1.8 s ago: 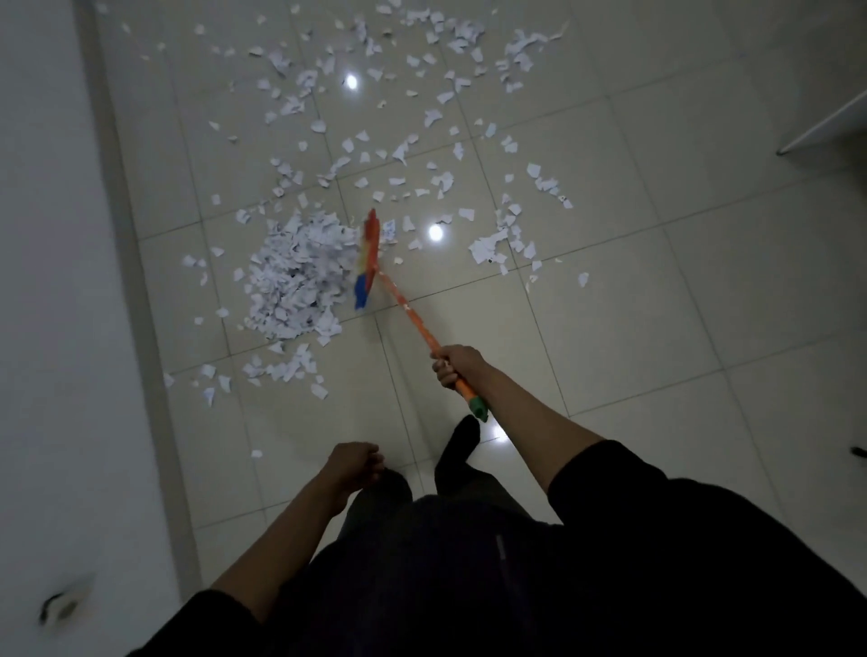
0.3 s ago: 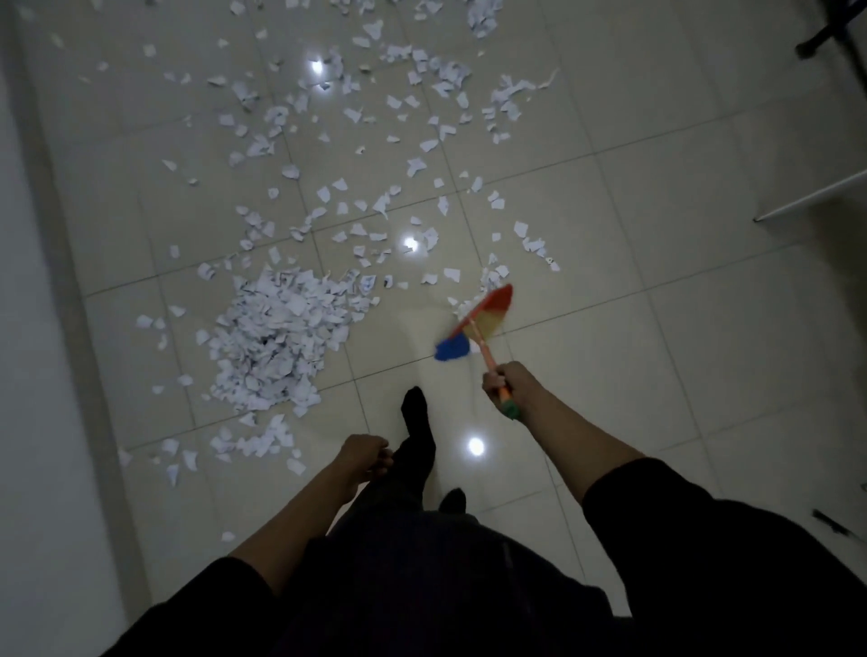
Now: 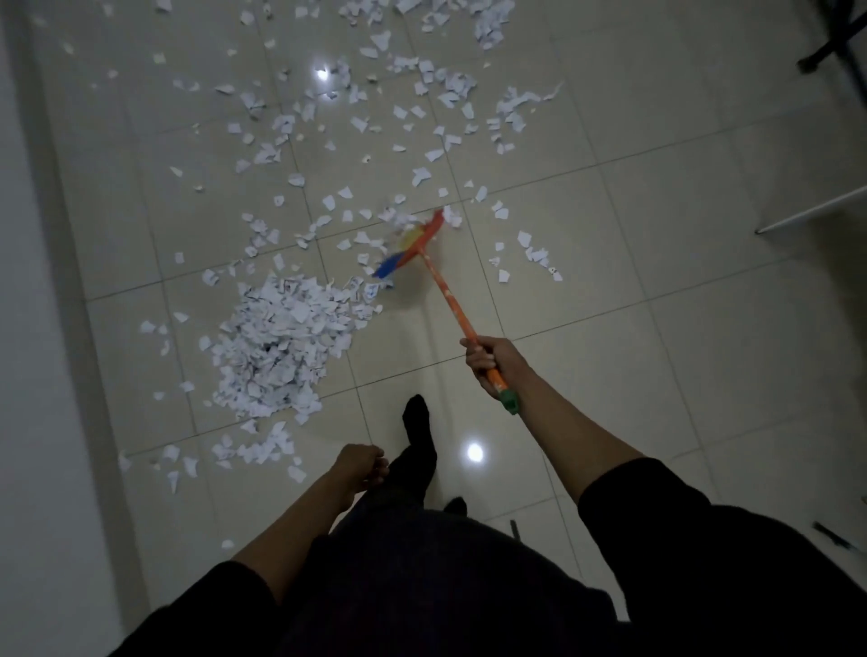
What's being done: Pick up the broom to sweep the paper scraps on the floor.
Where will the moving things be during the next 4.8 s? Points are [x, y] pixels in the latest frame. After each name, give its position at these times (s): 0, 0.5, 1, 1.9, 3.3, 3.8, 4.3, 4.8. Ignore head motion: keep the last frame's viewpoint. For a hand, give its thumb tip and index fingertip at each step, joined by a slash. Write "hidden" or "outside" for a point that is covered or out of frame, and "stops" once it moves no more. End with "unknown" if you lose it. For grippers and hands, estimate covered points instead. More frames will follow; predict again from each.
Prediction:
orange-handled broom with multicolored bristles: [447, 294] [529, 329] [595, 315] [406, 110] [255, 582] [269, 588] [237, 388] [186, 259]
pile of white paper scraps: [282, 343] [282, 343] [282, 343] [282, 343] [282, 343] [282, 343] [193, 343] [150, 183]
left hand: [381, 458]/[385, 461] [403, 419]/[407, 422] [399, 358]/[403, 361] [399, 292]/[403, 289] [300, 560]/[304, 554] [308, 535]/[314, 531] [277, 383]/[277, 377] [226, 286]/[220, 279]
right hand: [471, 344]/[466, 344] [558, 383]/[558, 381] [614, 343]/[602, 336] [444, 156]/[441, 151] [338, 452]/[355, 445] [358, 378]/[371, 378] [332, 298]/[345, 304] [292, 263]/[305, 270]

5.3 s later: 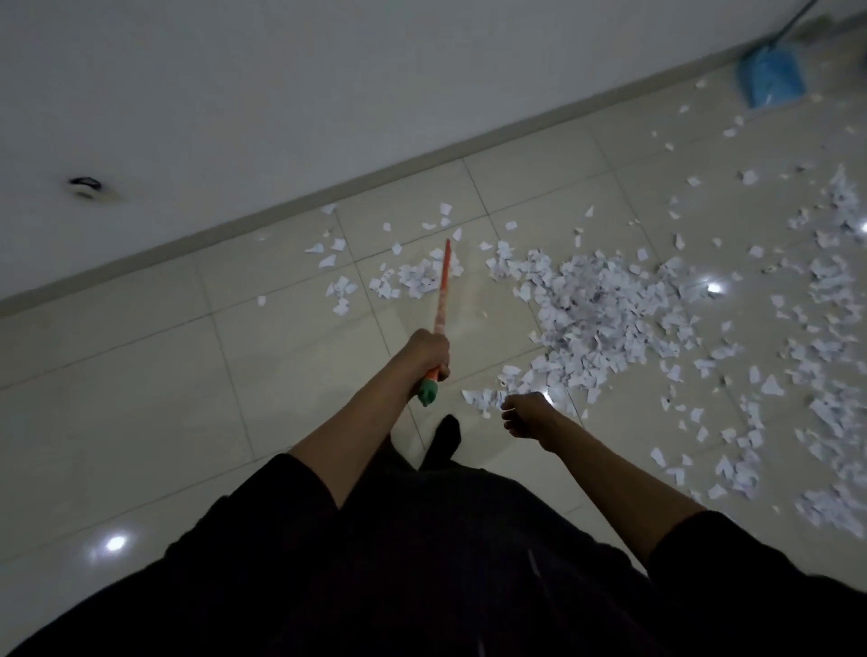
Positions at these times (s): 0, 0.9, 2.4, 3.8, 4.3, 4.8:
orange-handled broom with multicolored bristles: [442, 309] [214, 273] [278, 164] [550, 78] [402, 78] [255, 120]
pile of white paper scraps: [596, 314] [596, 314] [596, 314] [600, 110] [595, 298] [595, 298]
left hand: [438, 349]/[444, 350] [246, 293]/[253, 299] [292, 195]/[300, 195] [523, 115]/[531, 116] [404, 96]/[408, 113] [276, 139]/[277, 150]
right hand: [507, 404]/[504, 410] [459, 335]/[457, 336] [416, 262]/[415, 267] [528, 275]/[524, 281] [482, 177]/[482, 182] [436, 182]/[436, 190]

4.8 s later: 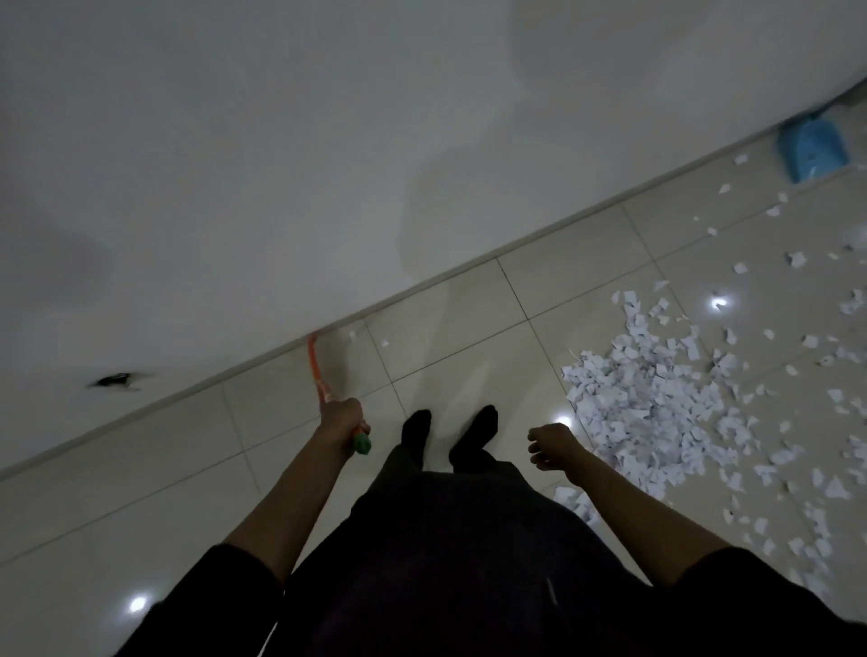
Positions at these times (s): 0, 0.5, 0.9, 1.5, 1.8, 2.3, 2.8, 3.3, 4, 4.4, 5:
orange-handled broom with multicolored bristles: [324, 386] [403, 349] [537, 338] [573, 374] [630, 400] [658, 510] [614, 601] [652, 492] [841, 355] [856, 406] [785, 549]
pile of white paper scraps: [648, 406] [648, 406] [648, 406] [648, 406] [648, 406] [648, 406] [648, 406] [648, 406] outside [757, 333] [757, 333]
left hand: [352, 416]/[348, 409] [418, 377]/[425, 376] [511, 383]/[518, 385] [552, 395]/[542, 398] [596, 401]/[576, 406] [646, 425]/[635, 430] [655, 420]/[650, 422] [690, 358]/[669, 359] [730, 308]/[720, 312] [763, 340]/[759, 342] [795, 381]/[805, 384]
right hand: [532, 438]/[531, 445] [563, 509]/[560, 515] [571, 554]/[567, 560] [569, 394]/[539, 404] [584, 387]/[563, 388] [629, 509]/[642, 503] [581, 572]/[575, 569] [634, 480]/[624, 487] [788, 377]/[791, 368] [796, 424]/[778, 421] [745, 534]/[732, 532]

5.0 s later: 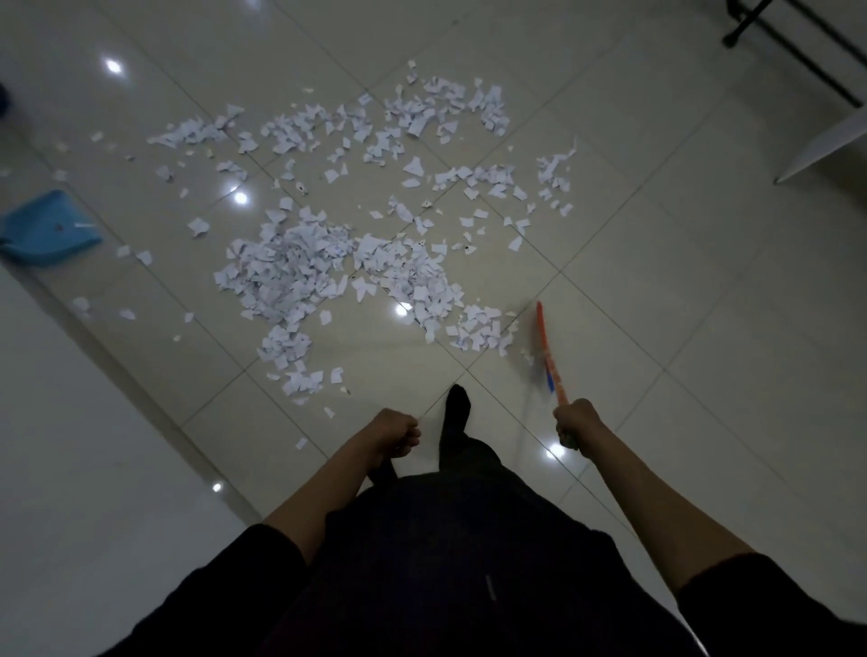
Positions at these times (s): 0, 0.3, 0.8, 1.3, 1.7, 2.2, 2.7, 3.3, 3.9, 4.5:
orange-handled broom with multicolored bristles: [555, 377] [524, 347] [467, 271] [513, 241] [601, 293] [536, 284] [465, 174] [570, 118] [664, 89] [577, 96]
pile of white paper scraps: [298, 268] [298, 268] [352, 223] [295, 265] stops
left hand: [413, 427]/[417, 429] [428, 400]/[430, 402] [444, 373]/[447, 377] [482, 346]/[486, 348] [494, 336]/[499, 339] [463, 269]/[466, 274] [424, 234]/[428, 239] [496, 181]/[500, 185] [558, 141]/[559, 147] [569, 134]/[572, 139]
right hand: [561, 421]/[560, 424] [530, 372]/[528, 376] [487, 307]/[484, 306] [553, 298]/[555, 310] [623, 359]/[623, 370] [552, 318]/[547, 315] [487, 207]/[488, 208] [594, 169]/[590, 178] [678, 118]/[676, 128] [594, 114]/[585, 123]

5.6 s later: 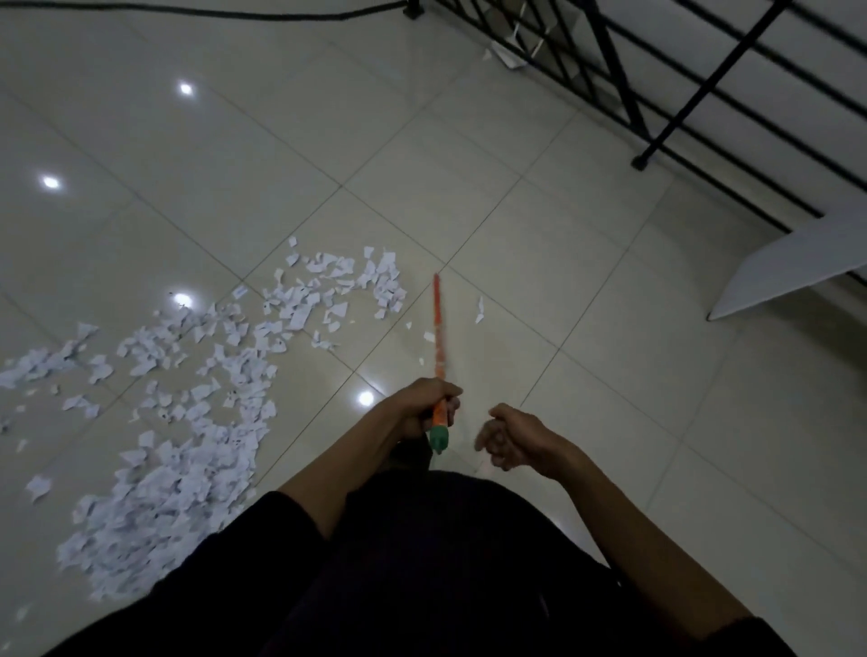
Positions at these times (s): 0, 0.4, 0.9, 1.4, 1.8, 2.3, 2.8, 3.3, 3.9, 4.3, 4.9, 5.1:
orange-handled broom with multicolored bristles: [440, 355] [484, 310] [402, 310] [269, 328] [296, 256] [413, 145] [355, 194] [174, 246] [184, 149] [272, 129] [182, 254] [126, 267]
pile of white paper scraps: [160, 504] [160, 504] [160, 504] [160, 504] [160, 504] [160, 504] [160, 504] [124, 380] [117, 366] [117, 366] [117, 366] [117, 406]
left hand: [458, 394]/[455, 396] [465, 334]/[465, 340] [395, 335]/[402, 336] [300, 340]/[299, 345] [344, 254]/[337, 257] [426, 187]/[431, 179] [358, 213]/[361, 217] [205, 250]/[199, 264] [180, 175]/[189, 174] [260, 155]/[269, 160] [207, 264]/[214, 273] [166, 264]/[163, 282]
right hand: [490, 412]/[477, 452] [546, 399]/[535, 418] [533, 375]/[526, 393] [493, 317]/[492, 331] [501, 268]/[504, 277] [510, 240]/[511, 245] [505, 216]/[506, 218] [401, 168]/[403, 174] [384, 148]/[383, 150] [384, 108]/[382, 105] [362, 125]/[366, 130] [362, 130]/[366, 135]

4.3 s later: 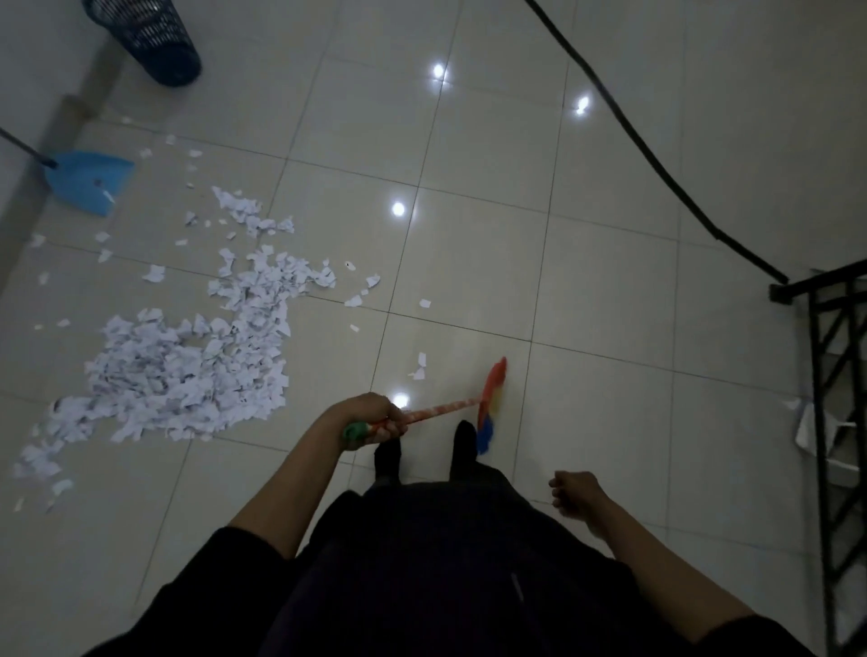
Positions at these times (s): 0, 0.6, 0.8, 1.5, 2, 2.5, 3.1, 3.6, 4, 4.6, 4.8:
orange-handled broom with multicolored bristles: [440, 409] [281, 384] [233, 362] [329, 321] [372, 275] [253, 214] [108, 333] [61, 483] [137, 466] [120, 304] [83, 318]
pile of white paper scraps: [192, 368] [192, 368] [159, 375] [174, 362] [174, 362] [144, 280] [169, 369] [169, 369] [169, 369] [45, 336] outside
left hand: [400, 421]/[404, 428] [279, 417]/[279, 422] [249, 396]/[242, 391] [294, 338]/[301, 345] [358, 288]/[360, 297] [268, 256]/[266, 262] [131, 369]/[116, 381] [96, 522]/[115, 518] [109, 547]/[129, 546] [108, 494]/[120, 493] [91, 490]/[101, 487]
right hand: [558, 486]/[555, 491] [521, 474]/[517, 483] [514, 480]/[510, 488] [498, 451]/[491, 462] [509, 372]/[505, 375] [451, 323]/[450, 330] [130, 371]/[112, 389] [120, 456]/[119, 466] [177, 432]/[184, 431] [174, 303]/[182, 305] [126, 310]/[127, 311]

